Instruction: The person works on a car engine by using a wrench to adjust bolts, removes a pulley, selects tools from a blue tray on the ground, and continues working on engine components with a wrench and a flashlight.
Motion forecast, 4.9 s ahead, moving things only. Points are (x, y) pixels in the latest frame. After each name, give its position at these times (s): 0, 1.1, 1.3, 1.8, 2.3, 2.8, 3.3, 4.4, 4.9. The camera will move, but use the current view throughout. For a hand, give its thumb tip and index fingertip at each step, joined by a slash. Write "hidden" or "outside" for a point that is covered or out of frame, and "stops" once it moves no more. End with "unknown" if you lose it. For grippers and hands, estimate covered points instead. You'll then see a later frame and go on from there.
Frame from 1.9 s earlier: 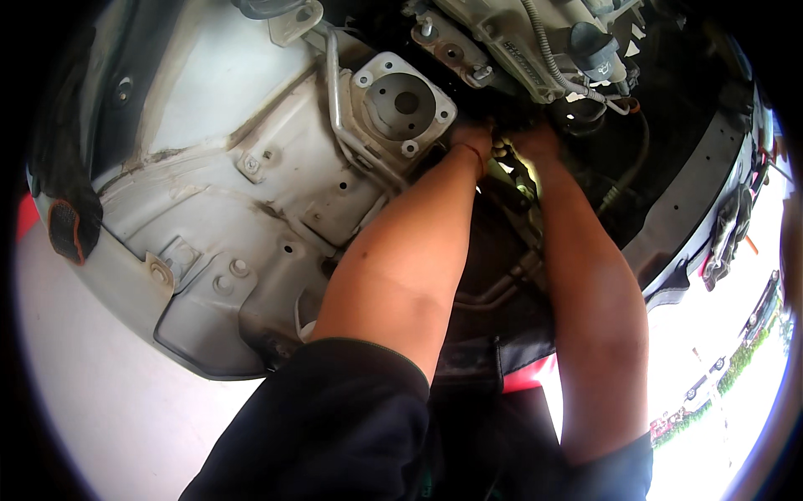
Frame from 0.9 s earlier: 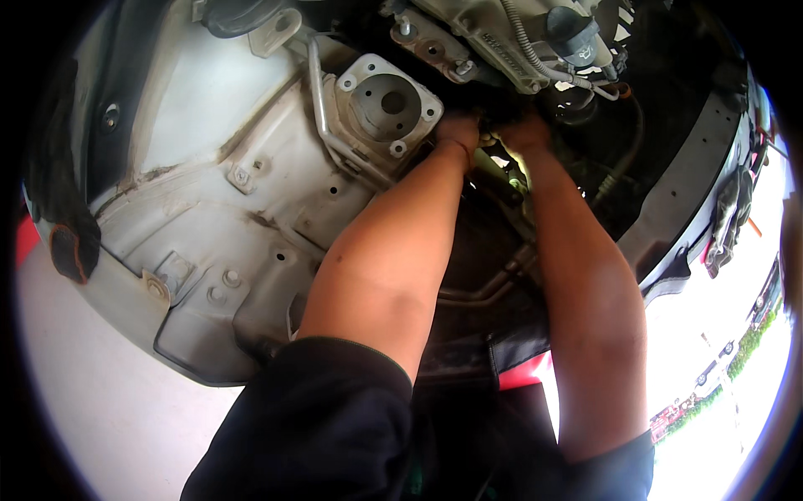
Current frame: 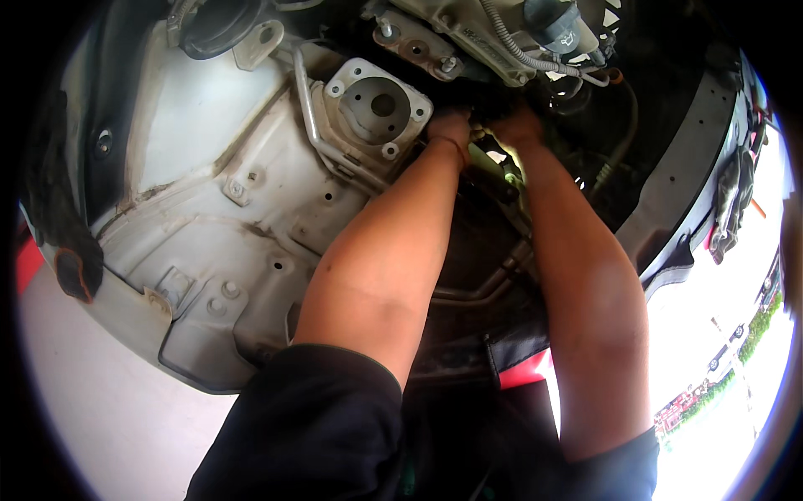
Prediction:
left hand: (468, 106)/(474, 110) (471, 129)/(470, 131) (473, 126)/(473, 123) (478, 114)/(483, 113) (467, 112)/(472, 110) (449, 109)/(453, 115) (450, 117)/(454, 114) (469, 115)/(468, 107) (475, 118)/(478, 120)
right hand: (483, 120)/(509, 89) (482, 118)/(508, 90) (487, 123)/(515, 99) (510, 148)/(513, 137) (700, 201)/(701, 168) (701, 223)/(700, 207) (706, 221)/(702, 203) (711, 213)/(704, 199) (711, 212)/(702, 195)

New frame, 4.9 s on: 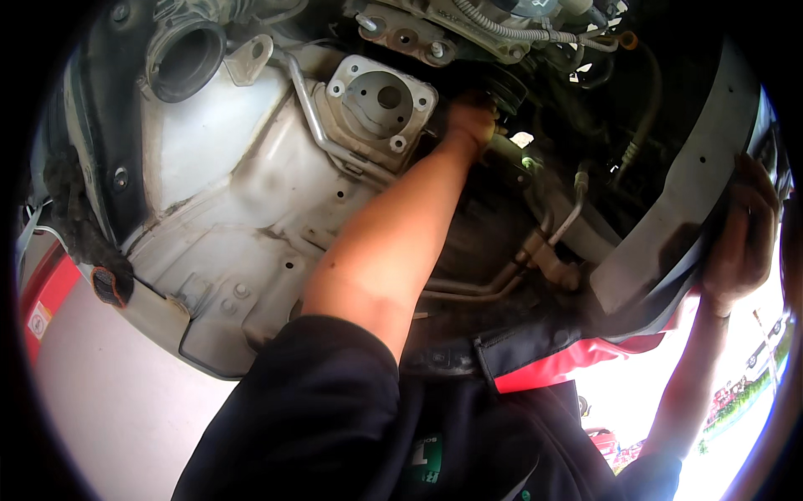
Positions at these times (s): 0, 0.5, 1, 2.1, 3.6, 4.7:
left hand: (495, 99)/(499, 101) (499, 96)/(498, 97) (495, 102)/(507, 110) (519, 106)/(508, 98) (504, 94)/(509, 90) (502, 94)/(502, 89)

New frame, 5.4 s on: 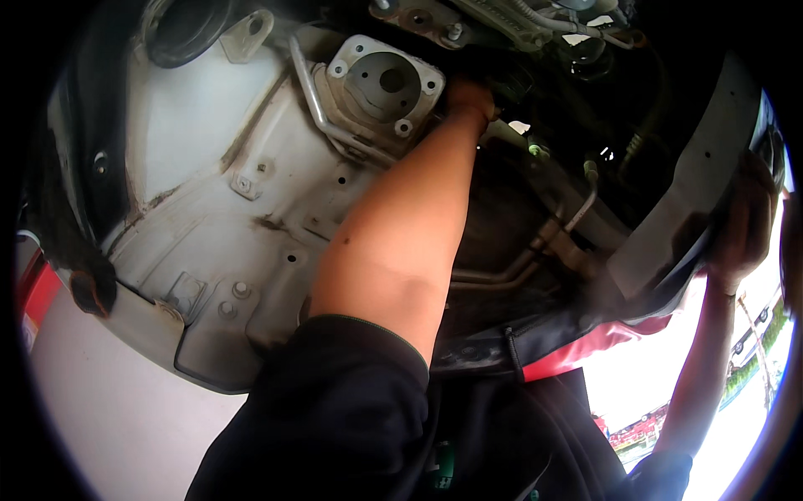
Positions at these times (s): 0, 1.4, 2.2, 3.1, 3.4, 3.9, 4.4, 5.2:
small black flashlight: hidden (643, 162) hidden hidden (509, 134) hidden hidden hidden
left hand: (488, 100)/(483, 82) (454, 85)/(464, 83) (476, 77)/(488, 74) (486, 82)/(498, 83) (472, 82)/(489, 83) (476, 89)/(495, 82) (439, 46)/(453, 37) (442, 83)/(420, 53)
right hand: (748, 193)/(739, 172) (735, 200)/(737, 190) (735, 193)/(734, 183) (534, 151)/(533, 143) (542, 144)/(545, 141) (705, 322)/(712, 306) (514, 322)/(513, 315) (500, 223)/(498, 224)

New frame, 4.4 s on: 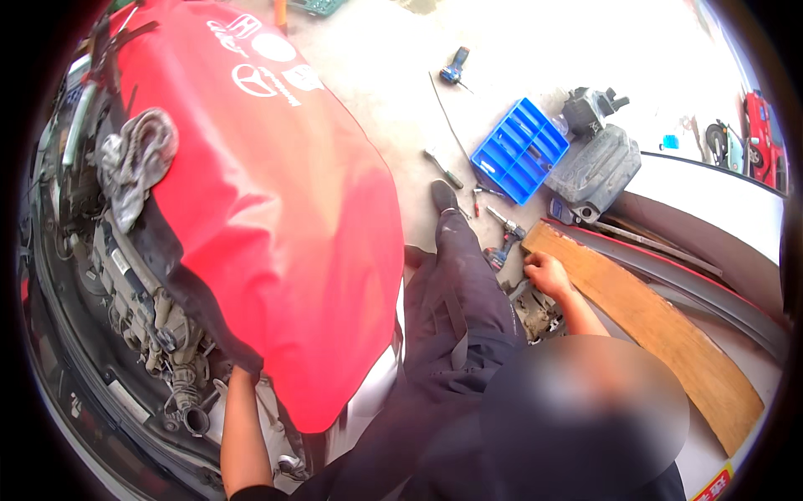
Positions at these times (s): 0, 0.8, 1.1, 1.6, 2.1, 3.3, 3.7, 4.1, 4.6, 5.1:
long flexible magnetic pickup tool: (449, 125) (449, 125) (453, 128) (444, 86) (235, 183) hidden hidden (253, 259) (258, 220) (234, 175)
left hand: (240, 314)/(239, 297) (240, 346)/(232, 344) (239, 344)/(229, 346) (263, 433)/(254, 431) (276, 439)/(250, 438) (306, 466)/(296, 458) (307, 467)/(301, 460) (293, 460)/(284, 452) (297, 460)/(277, 451) (289, 460)/(267, 456)
right hand: (529, 266)/(528, 260) (478, 199)/(481, 198) (463, 176)/(471, 172) (519, 197)/(521, 202) (518, 233)/(477, 171) (173, 256)/(179, 240) (218, 256)/(224, 249) (222, 253)/(229, 249) (168, 263)/(185, 261) unknown

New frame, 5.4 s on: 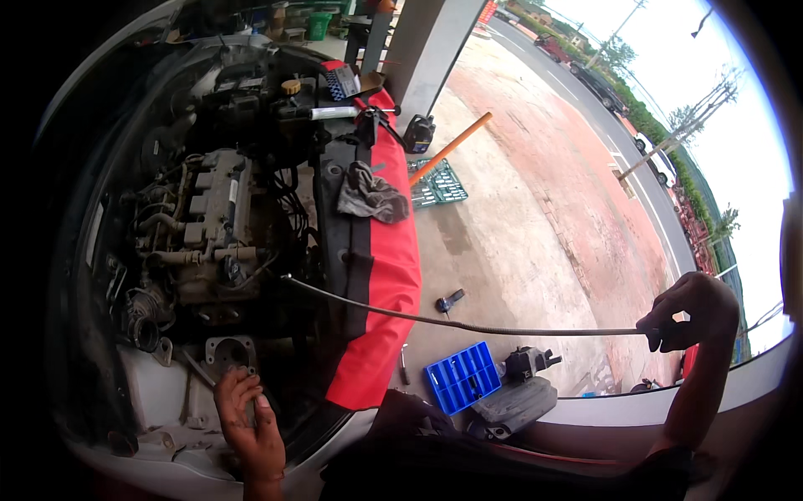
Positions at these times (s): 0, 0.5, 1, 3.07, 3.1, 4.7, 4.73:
long flexible magnetic pickup tool: (474, 328) (488, 429) (474, 341) (422, 348) stops
red-handled ratchet wrench: (403, 400) (403, 400) (403, 400) (403, 400) (403, 400) (427, 384) (429, 384)
left hand: (253, 398)/(230, 369) (439, 265)/(434, 269) (455, 409)/(454, 408) (393, 428)/(393, 428) (393, 427)/(393, 427) (402, 412)/(405, 411) (403, 412)/(406, 411)
right hand: (653, 345)/(639, 328) (621, 469)/(617, 454) (483, 380)/(489, 372) (415, 409)/(412, 412) (416, 409)/(413, 412) (427, 389)/(426, 390) (431, 388)/(429, 391)

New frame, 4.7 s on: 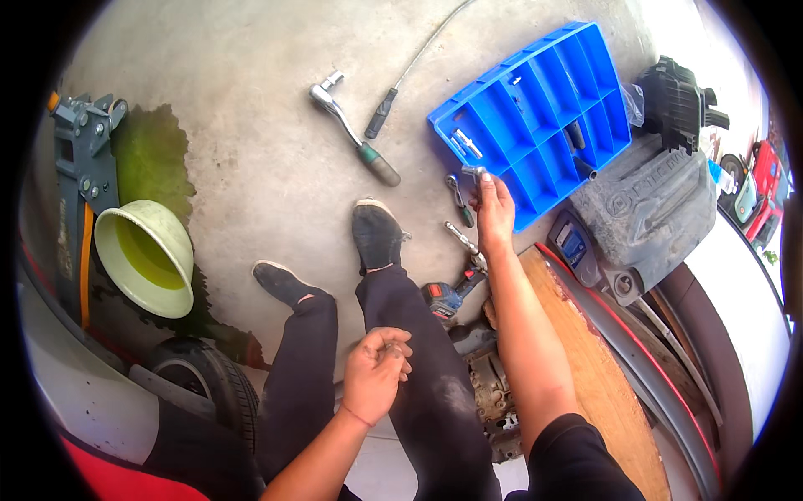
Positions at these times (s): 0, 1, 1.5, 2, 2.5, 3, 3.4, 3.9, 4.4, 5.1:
red-handled ratchet wrench: (476, 179) (476, 162) (476, 154) (478, 123) (476, 129) (487, 131) (496, 133) (583, 461) hidden hidden
left hand: (396, 349)/(407, 340) (392, 333)/(400, 327) (393, 331)/(403, 323) (393, 331)/(403, 323) (389, 329)/(399, 322) (392, 321)/(402, 314) (386, 321)/(395, 311) unknown
right hand: (484, 175)/(479, 175) (475, 149)/(465, 144) (489, 163)/(486, 155) (466, 121)/(478, 121) (462, 132)/(471, 133) (454, 130)/(467, 122) (481, 147)/(491, 145) unknown

